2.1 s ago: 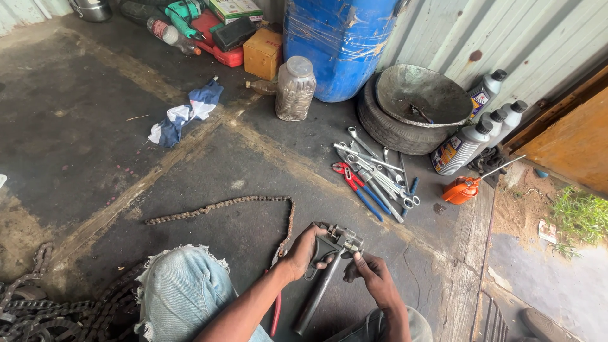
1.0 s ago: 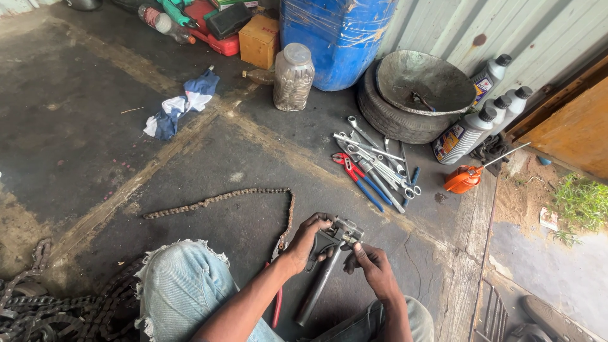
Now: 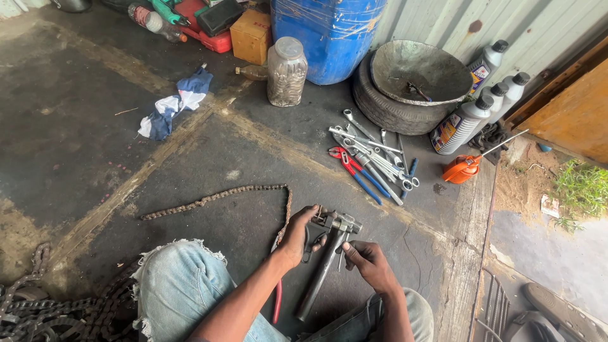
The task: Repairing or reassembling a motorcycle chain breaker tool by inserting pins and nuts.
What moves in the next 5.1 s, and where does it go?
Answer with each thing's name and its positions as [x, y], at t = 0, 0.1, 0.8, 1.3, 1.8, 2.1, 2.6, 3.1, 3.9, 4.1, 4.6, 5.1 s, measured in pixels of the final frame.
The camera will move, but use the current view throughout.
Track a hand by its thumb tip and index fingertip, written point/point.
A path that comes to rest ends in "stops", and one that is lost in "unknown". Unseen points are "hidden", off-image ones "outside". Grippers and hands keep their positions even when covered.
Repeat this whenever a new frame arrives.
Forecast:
left hand: [316, 207]/[324, 214] [314, 208]/[324, 213] [316, 206]/[327, 208] [323, 210]/[335, 217] [324, 212]/[337, 222] [323, 213]/[336, 224] [314, 210]/[324, 217] [311, 210]/[322, 215] [311, 206]/[321, 218] [314, 206]/[324, 217] [322, 205]/[331, 221] [327, 212]/[332, 228]
right hand: [344, 244]/[347, 264] [344, 244]/[347, 264] [370, 241]/[350, 251] [370, 234]/[386, 209] [374, 233]/[366, 222] [372, 232]/[360, 222] [342, 241]/[350, 232] [340, 235]/[342, 260] [340, 240]/[340, 259] [338, 245]/[340, 242] [343, 236]/[342, 242] [342, 241]/[352, 251]

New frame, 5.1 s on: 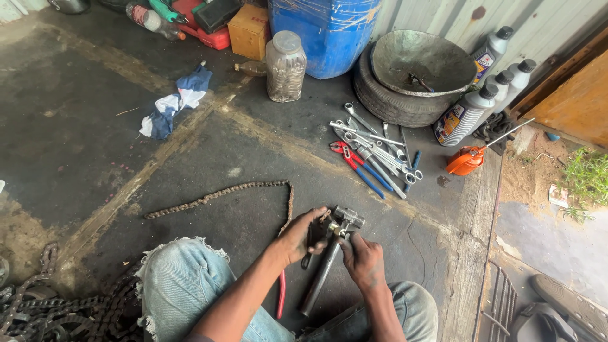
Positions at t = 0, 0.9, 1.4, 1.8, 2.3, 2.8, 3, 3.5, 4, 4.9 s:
metal chain breaker tool: [323, 227] [324, 230] [323, 231] [322, 232] [321, 231] [319, 232] [319, 229] [321, 221] [336, 219] [322, 209]
left hand: [324, 207]/[330, 223] [323, 206]/[332, 218] [321, 206]/[328, 217] [319, 210]/[329, 221] [318, 211]/[327, 221] [315, 210]/[324, 220] [314, 209]/[321, 218] [330, 224]/[328, 217] [353, 229]/[347, 226] [335, 208]/[326, 214]
right hand: [341, 236]/[352, 245] [341, 241]/[348, 234] [336, 243]/[346, 236] [335, 248]/[350, 238] [336, 245]/[347, 235] [333, 246]/[347, 237] [335, 240]/[343, 237] [355, 230]/[335, 249] [371, 228]/[350, 237] [360, 223]/[360, 214]

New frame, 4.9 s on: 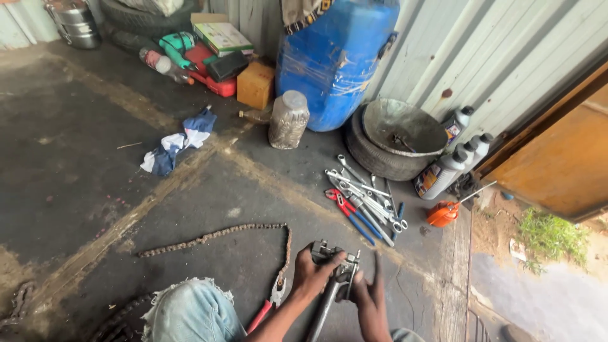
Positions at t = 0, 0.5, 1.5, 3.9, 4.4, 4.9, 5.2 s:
metal chain breaker tool: [328, 255] [334, 258] [336, 271] [333, 253] [336, 267] [323, 257] [323, 258]
left hand: [344, 255]/[331, 261] [345, 253]/[333, 269] [355, 286]/[342, 287] [352, 256]/[340, 257] [356, 271]/[344, 270] [342, 262]/[333, 263] [341, 260]/[332, 263]
right hand: [363, 272]/[361, 263] [355, 296]/[353, 273] [362, 273]/[357, 269] unknown

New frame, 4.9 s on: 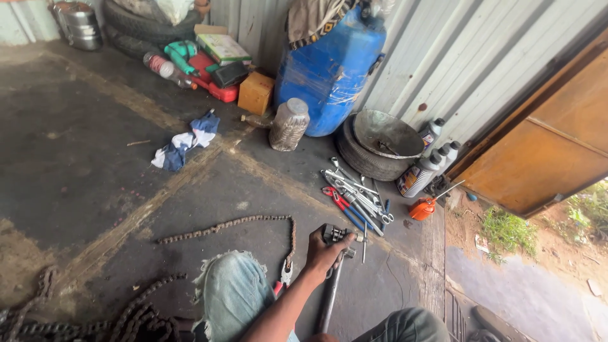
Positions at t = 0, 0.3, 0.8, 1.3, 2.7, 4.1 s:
metal chain breaker tool: [336, 235] [334, 237] [347, 247] [286, 245] [387, 212] [336, 250]
left hand: [354, 237]/[345, 240] [351, 237]/[342, 241] [359, 249]/[349, 251] [279, 250]/[290, 250] [402, 226]/[383, 218] [315, 248]/[298, 252]
right hand: [310, 339]/[303, 341] outside outside [330, 327]/[326, 324] [386, 281]/[380, 271] [256, 246]/[231, 222]

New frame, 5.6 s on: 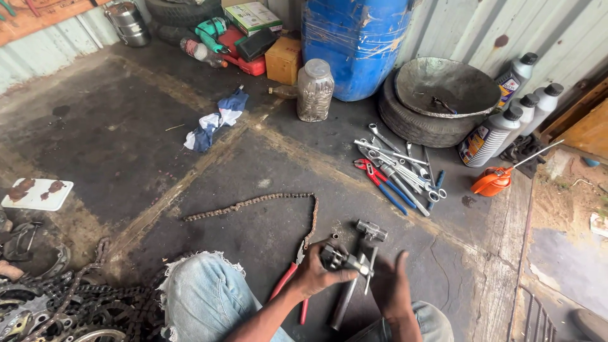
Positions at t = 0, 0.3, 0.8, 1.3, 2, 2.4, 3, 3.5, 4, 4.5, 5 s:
metal chain breaker tool: [341, 258] [336, 251] [335, 251] [338, 250] [334, 248] [327, 242] [330, 247] [324, 237] [334, 243] [341, 234] [334, 236]
left hand: [355, 277]/[343, 262] [353, 268]/[341, 249] [348, 269]/[336, 248] [349, 270]/[328, 234] [344, 265]/[334, 241] [341, 256]/[322, 232] [345, 263]/[335, 246] [334, 246]/[326, 237] [335, 240]/[333, 240] [343, 246]/[340, 229] [335, 240]/[331, 230]
right hand: [404, 252]/[363, 247] [420, 257]/[371, 259] [398, 246]/[354, 245] [420, 247]/[371, 237] [390, 249]/[352, 251] [397, 253]/[349, 263] [392, 247]/[360, 242] [380, 254]/[341, 273] [411, 249]/[365, 257] [425, 252]/[380, 248] [391, 241]/[363, 230]

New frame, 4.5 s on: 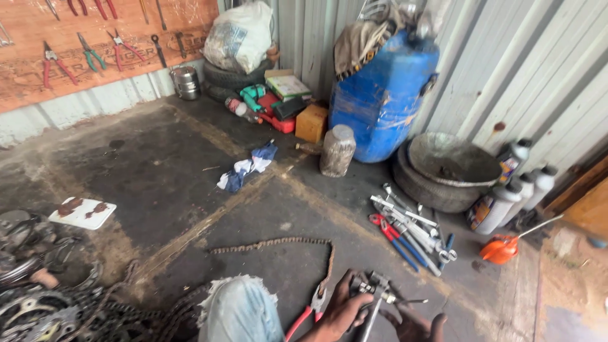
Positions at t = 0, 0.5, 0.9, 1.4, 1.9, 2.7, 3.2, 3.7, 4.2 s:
metal chain breaker tool: [366, 288] [357, 290] [358, 289] [350, 288] [349, 299] [363, 318] [368, 312] [361, 294] [365, 306]
left hand: [371, 299]/[368, 281] [360, 294]/[355, 283] [358, 287]/[354, 280] [353, 291]/[349, 288] [358, 312]/[343, 287] [374, 335]/[356, 293] [387, 334]/[368, 295] [380, 307]/[363, 286] [379, 331]/[353, 288]
right hand: [446, 316]/[403, 307] [413, 301]/[384, 288] [408, 303]/[377, 307] [406, 318]/[372, 323] [374, 331]/[368, 338] [432, 325]/[396, 322] [418, 321]/[385, 323] [398, 320]/outside [442, 320]/[393, 309]

